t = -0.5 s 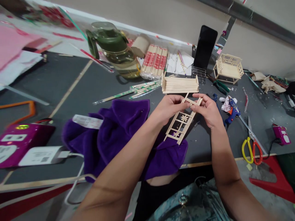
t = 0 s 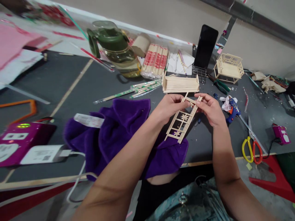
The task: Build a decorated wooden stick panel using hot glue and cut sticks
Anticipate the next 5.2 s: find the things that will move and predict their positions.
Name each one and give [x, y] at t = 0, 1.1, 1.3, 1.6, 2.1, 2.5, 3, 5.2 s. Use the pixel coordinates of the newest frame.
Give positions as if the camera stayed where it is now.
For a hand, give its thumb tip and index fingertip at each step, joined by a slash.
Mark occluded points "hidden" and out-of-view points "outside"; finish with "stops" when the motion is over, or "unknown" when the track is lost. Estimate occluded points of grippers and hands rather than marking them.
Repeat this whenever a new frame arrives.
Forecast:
blue hot glue gun: [234, 110] [233, 109] [240, 108] [246, 107] [221, 110] [221, 110] [222, 111] [238, 111]
right hand: [194, 101]/[195, 96] [228, 114]/[232, 117] [237, 114]/[238, 116] [237, 113]/[240, 110] [217, 119]/[217, 118] [216, 120]/[217, 119] [217, 120]/[218, 119] [222, 119]/[223, 118]

